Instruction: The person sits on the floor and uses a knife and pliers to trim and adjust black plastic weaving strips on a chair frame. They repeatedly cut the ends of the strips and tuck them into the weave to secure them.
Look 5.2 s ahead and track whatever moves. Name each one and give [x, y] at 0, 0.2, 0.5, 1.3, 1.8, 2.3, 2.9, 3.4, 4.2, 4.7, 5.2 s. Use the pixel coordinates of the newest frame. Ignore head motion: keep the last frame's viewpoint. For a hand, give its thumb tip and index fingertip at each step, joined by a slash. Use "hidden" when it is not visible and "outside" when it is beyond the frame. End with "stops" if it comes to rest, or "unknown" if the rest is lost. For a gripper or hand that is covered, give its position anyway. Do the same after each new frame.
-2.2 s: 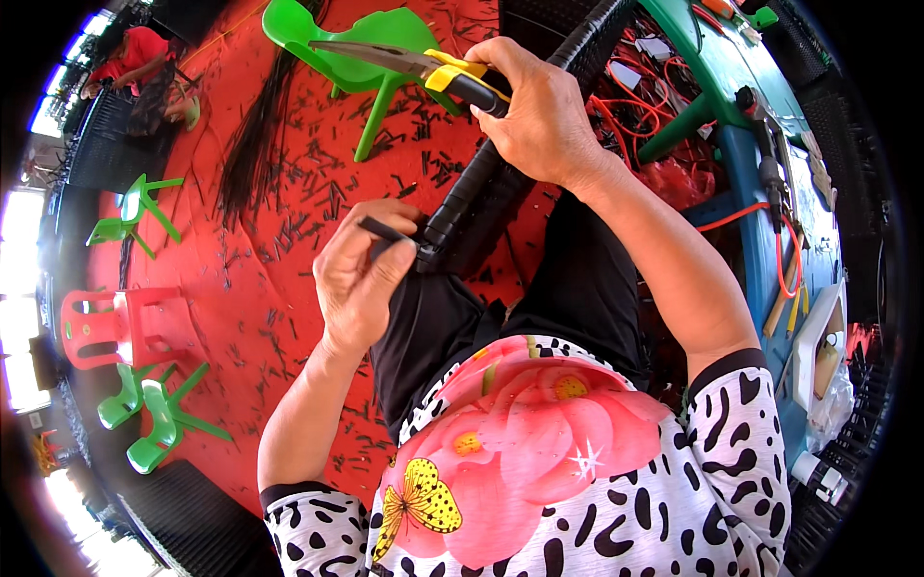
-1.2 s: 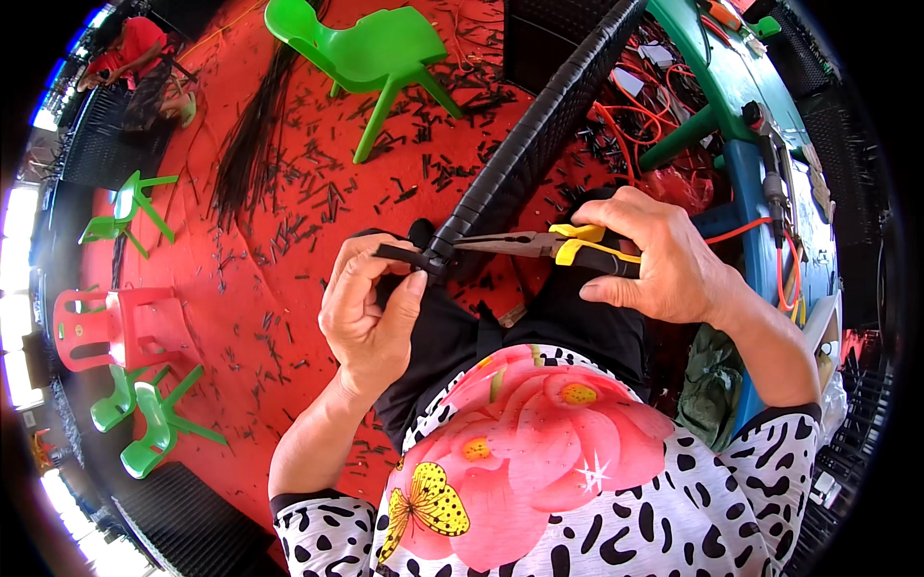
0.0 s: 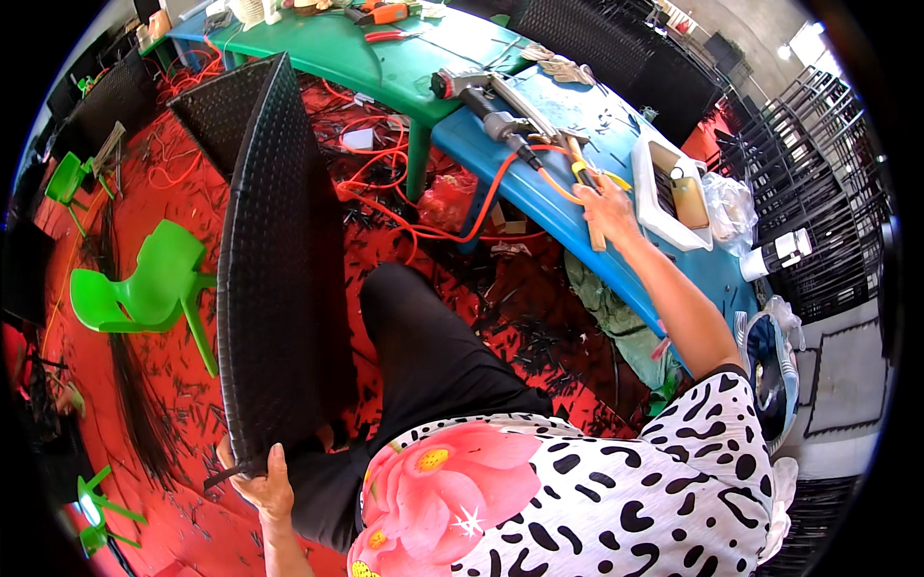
yellow-handled long-nose pliers: [596, 175] [607, 197] stops
black woven chair frame: [267, 238] [266, 237] [284, 225] [254, 273] [254, 276] [267, 269] [273, 274] [255, 278] [247, 264] [264, 263] [269, 252]
short black plastic weaving strip: [225, 475] [223, 479] [306, 443] [323, 434] [331, 430] [343, 424] [326, 427] [313, 429] [309, 420] [321, 426] [309, 428]
left hand: [265, 450]/[242, 433] [273, 441]/[259, 425] [355, 398]/[323, 386] [345, 444]/[332, 414] [333, 427]/[328, 441] [345, 428]/[322, 439] [345, 423]/[336, 419] [327, 435]/[316, 405] [323, 427]/[322, 411] [312, 416]/[323, 407] [315, 468]/[324, 426]
right hand: [574, 189]/[584, 184] [595, 196]/[612, 193] [608, 200]/[623, 185] [340, 447]/[333, 440] [339, 422]/[346, 420] [357, 420]/[365, 419] [341, 442]/[338, 429] [296, 422]/[299, 411] [319, 441]/[294, 407] [335, 446]/[310, 407] [304, 410]/[282, 396]

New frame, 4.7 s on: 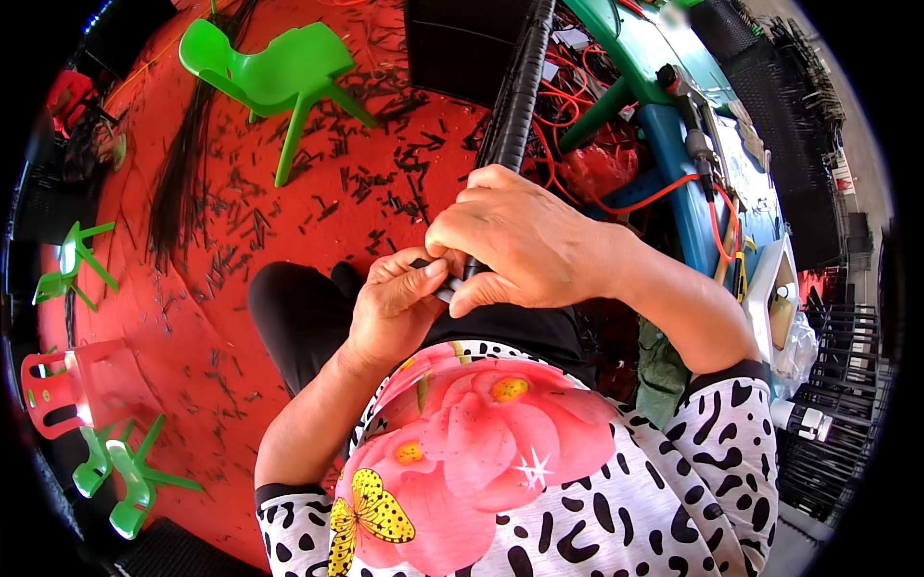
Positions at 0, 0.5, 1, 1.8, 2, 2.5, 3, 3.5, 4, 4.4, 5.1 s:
black woven chair frame: [515, 87] [528, 81] [537, 88] [522, 105] [518, 100] [515, 94] [524, 90] [526, 110] [529, 119] [524, 125] [522, 124]
short black plastic weaving strip: [437, 281] [420, 277] [433, 296] [385, 290] [382, 284] [384, 293] [396, 284] [428, 287] stops
left hand: [435, 265]/[454, 263] [407, 323]/[428, 284] [477, 287]/[443, 292] [449, 276]/[439, 293] [448, 273]/[436, 292] [447, 293]/[440, 298] [434, 325]/[423, 277] [419, 290]/[408, 284] [433, 278]/[427, 281] [438, 275]/[433, 281] [437, 284]/[438, 290]
right hand: [455, 311]/[451, 254] [452, 252]/[437, 222] [460, 238]/[458, 219] [466, 243]/[467, 225] [477, 277]/[470, 234] [481, 278]/[478, 236] [500, 228]/[495, 198] [492, 287]/[494, 278] [472, 309]/[485, 287] [471, 308]/[485, 287] [474, 307]/[492, 289]

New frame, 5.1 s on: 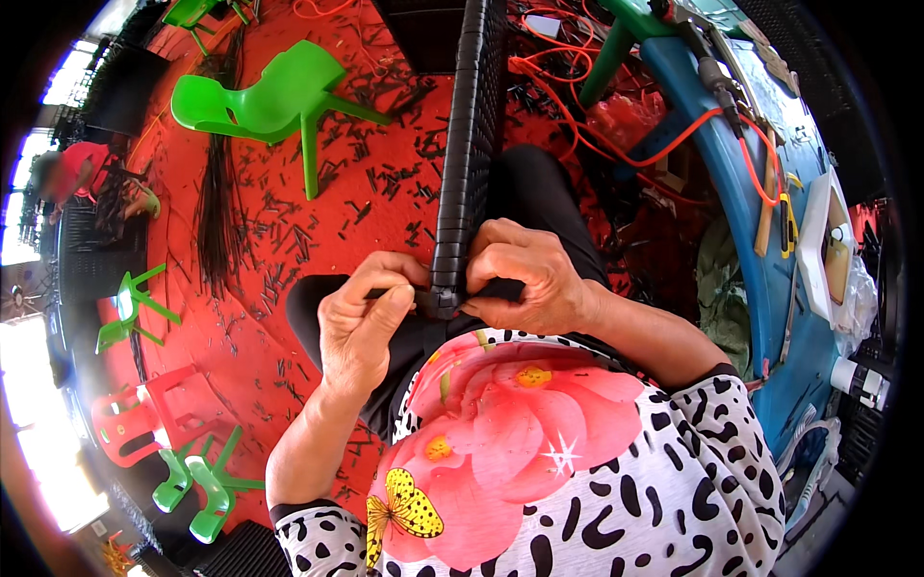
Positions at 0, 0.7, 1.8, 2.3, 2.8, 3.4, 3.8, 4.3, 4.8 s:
black woven chair frame: [474, 104] [471, 107] [457, 104] [444, 96] [439, 97] stops
short black plastic weaving strip: [411, 296] [411, 300] [384, 285] [385, 284] [387, 283] [385, 286] [378, 286] [388, 284] [389, 285]
left hand: [413, 293]/[419, 297] [430, 302]/[419, 294] [459, 326]/[448, 265] [468, 318]/[455, 279] [465, 323]/[453, 273] [425, 309]/[442, 276] [389, 284]/[412, 280] [396, 282]/[419, 285] [401, 279]/[421, 277]
right hand: [468, 305]/[477, 287] [467, 306]/[483, 289] [503, 316]/[508, 298] [445, 298]/[445, 279] [442, 290]/[435, 275] [447, 297]/[450, 281] [455, 313]/[454, 291] [456, 286]/[448, 262] [446, 295]/[440, 284]

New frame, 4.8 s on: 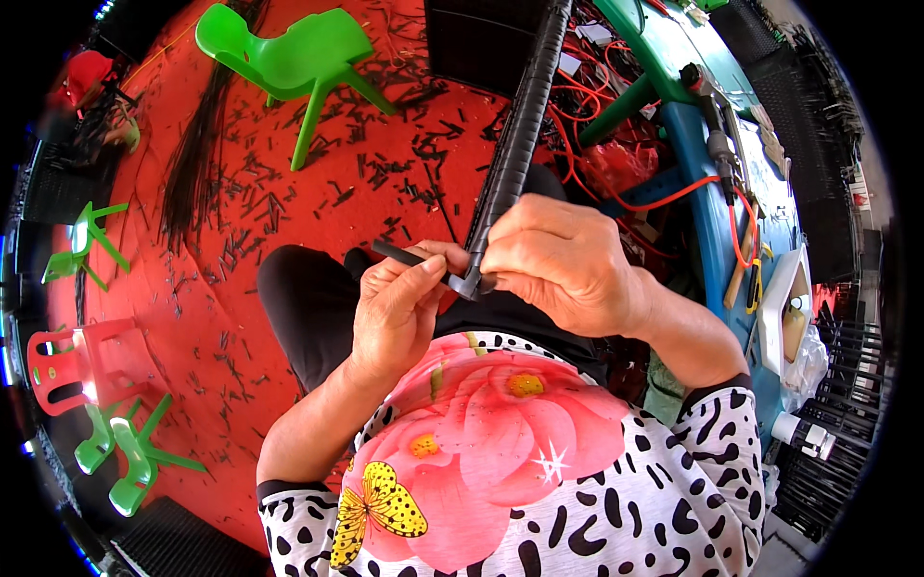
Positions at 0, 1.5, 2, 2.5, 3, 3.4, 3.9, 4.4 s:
black woven chair frame: [528, 101] [539, 103] [552, 111] [558, 111] [522, 103] [536, 104] stops
short black plastic weaving strip: [416, 263] [415, 264] [435, 267] [437, 267] [405, 264] [412, 265] [421, 261] [434, 263]
left hand: [430, 259]/[451, 262] [445, 259]/[464, 270] [456, 263]/[469, 274] [461, 266]/[471, 275] [421, 257]/[428, 270] [422, 258]/[428, 272] [428, 257]/[434, 269] [408, 211]/[418, 197]
right hand: [490, 282]/[494, 268] [468, 319]/[473, 232] [480, 328]/[487, 243] [487, 284]/[488, 242] [549, 235]/[543, 220] [480, 310]/[502, 270] [504, 267]/[515, 199] [498, 310]/[515, 246]

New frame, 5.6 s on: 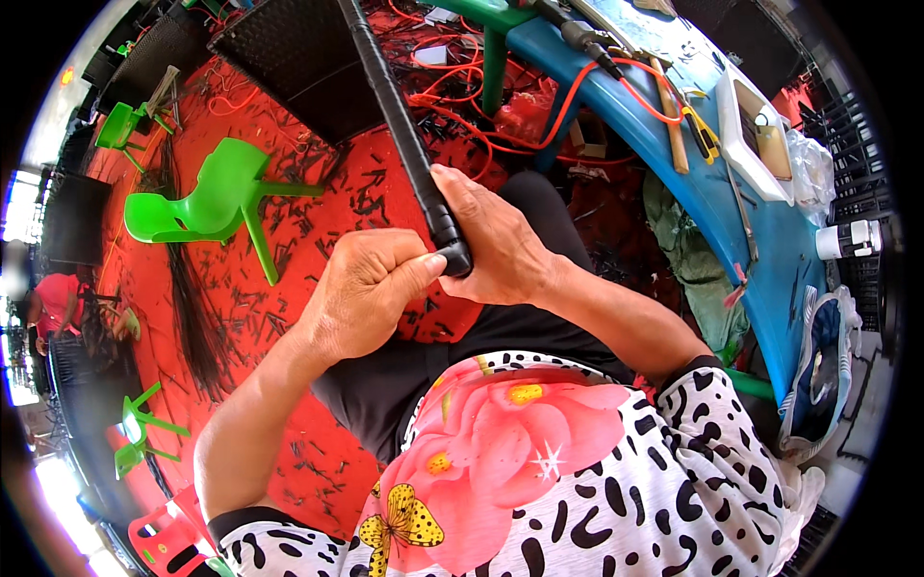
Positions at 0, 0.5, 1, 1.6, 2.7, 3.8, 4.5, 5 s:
black woven chair frame: [387, 94] [381, 113] [395, 136] [344, 139] [356, 157] [392, 134] [379, 146] [374, 155]
short black plastic weaving strip: hidden [444, 268] [452, 272] [353, 301] [322, 342] [388, 355] [306, 379] [295, 348]
left hand: [437, 261]/[425, 285] [418, 258]/[420, 288] [501, 282]/[471, 247] [422, 310]/[411, 280] [241, 330]/[298, 348] [330, 301]/[329, 374] [237, 299]/[263, 353] [222, 317]/[255, 356]
right hand: [445, 263]/[444, 167] [467, 255]/[443, 230] [445, 242]/[422, 208] [316, 321]/[335, 292] [294, 254]/[298, 239] [350, 266]/[350, 268] [302, 267]/[309, 258] [290, 264]/[302, 253]

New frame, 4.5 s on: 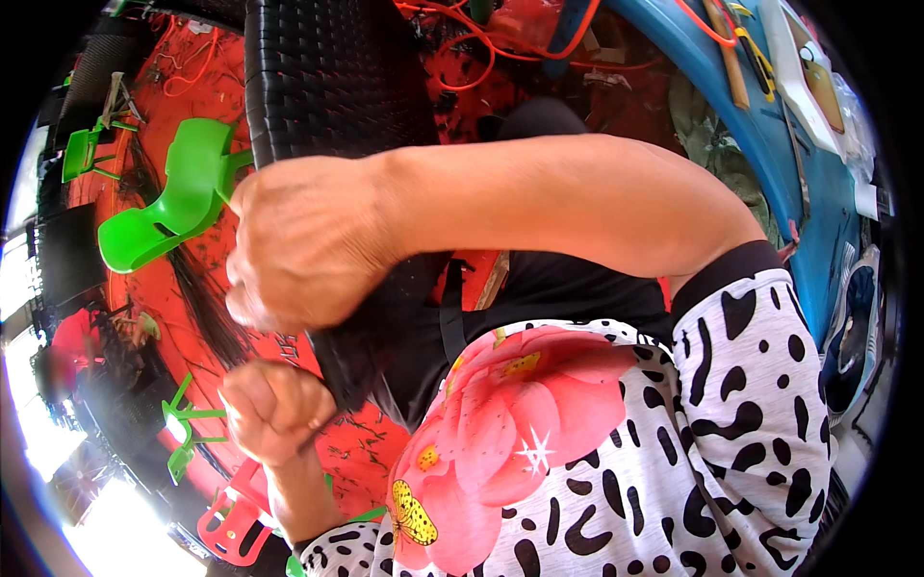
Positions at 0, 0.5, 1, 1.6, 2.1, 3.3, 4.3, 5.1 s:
black woven chair frame: [339, 108] [332, 127] [209, 185] [214, 228] [194, 268] [339, 21] [368, 5] [359, 1]
short black plastic weaving strip: [321, 428] [300, 381] [362, 298] [405, 282] [396, 313] [393, 328] [406, 323] [401, 326]
left hand: [212, 389]/[264, 423] [208, 396]/[259, 418] [257, 353]/[304, 380] [312, 331]/[348, 330] [304, 373]/[328, 367] [379, 363]/[399, 362] [392, 353]/[410, 347] [390, 353]/[408, 348]
right hand: [274, 313]/[282, 289] [262, 303]/[273, 279] [295, 342]/[279, 312] [388, 397]/[327, 374] [363, 388]/[327, 372] [565, 104]/[553, 11] [753, 30]/[742, 20] [707, 32]/outside

